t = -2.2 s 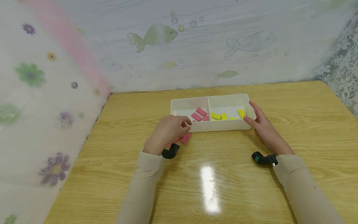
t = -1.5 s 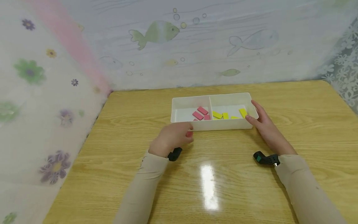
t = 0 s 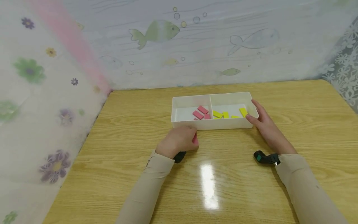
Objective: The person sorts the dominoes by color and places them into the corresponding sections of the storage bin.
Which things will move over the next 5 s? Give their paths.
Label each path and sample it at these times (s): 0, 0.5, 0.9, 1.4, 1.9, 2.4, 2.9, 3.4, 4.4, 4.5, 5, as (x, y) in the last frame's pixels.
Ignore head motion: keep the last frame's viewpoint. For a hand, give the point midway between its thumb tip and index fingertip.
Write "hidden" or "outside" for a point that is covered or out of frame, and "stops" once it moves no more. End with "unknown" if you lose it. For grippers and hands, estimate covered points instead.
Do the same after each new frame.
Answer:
pink domino: (195, 139) (202, 141) (202, 137) (201, 127) (197, 119) (193, 114) (191, 112) (190, 110) (192, 114) (191, 114) (186, 118)
left hand: (192, 141) (200, 143) (201, 139) (199, 130) (197, 122) (193, 116) (191, 113) (190, 111) (191, 109) (191, 109) (188, 108)

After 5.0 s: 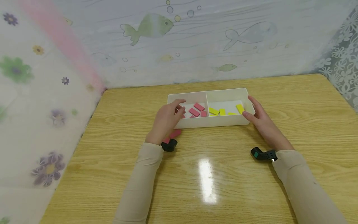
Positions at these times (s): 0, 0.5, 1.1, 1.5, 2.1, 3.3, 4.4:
pink domino: (176, 133) (176, 133) (176, 133) (176, 133) (176, 133) (176, 133) (187, 134)
left hand: (184, 105) (183, 105) (181, 106) (180, 110) (177, 119) (179, 133) (187, 136)

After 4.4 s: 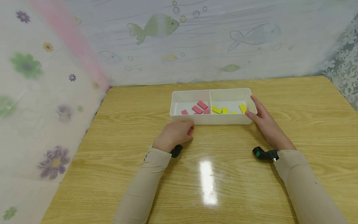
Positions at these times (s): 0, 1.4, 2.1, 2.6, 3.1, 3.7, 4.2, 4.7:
pink domino: (190, 132) (193, 134) (192, 132) (188, 128) (187, 123) (186, 119) (187, 115) (186, 110)
left hand: (190, 135) (192, 138) (189, 137) (188, 132) (187, 126) (186, 124) (187, 117) (185, 114)

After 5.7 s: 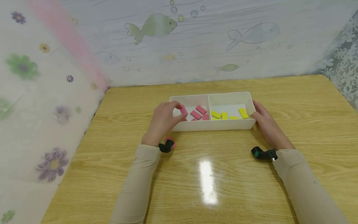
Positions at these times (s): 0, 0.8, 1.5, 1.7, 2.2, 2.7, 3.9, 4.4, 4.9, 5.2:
left hand: (182, 114) (183, 110) (186, 111) (186, 111) (185, 112) (185, 112) (185, 113) (180, 110) (172, 110) (171, 116)

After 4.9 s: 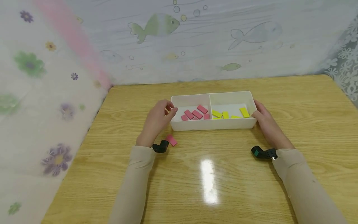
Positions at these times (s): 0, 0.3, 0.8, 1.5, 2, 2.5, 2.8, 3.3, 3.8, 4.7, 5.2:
pink domino: (172, 141) (172, 141) (172, 141) (170, 138) (175, 141) (179, 142) (181, 142) (184, 143) (184, 143) (186, 140) (181, 129)
left hand: (174, 109) (173, 114) (176, 126) (175, 138) (175, 141) (178, 143) (178, 142) (184, 144) (182, 145) (186, 140) (180, 131)

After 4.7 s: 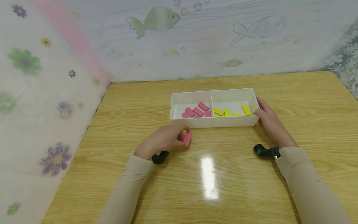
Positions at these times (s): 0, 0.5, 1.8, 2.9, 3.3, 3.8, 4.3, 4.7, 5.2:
pink domino: (187, 139) (182, 128) (178, 109) (181, 108) stops
left hand: (187, 139) (181, 130) (177, 110) (181, 109) (181, 108) (179, 105) (179, 105) (179, 103) (176, 98)

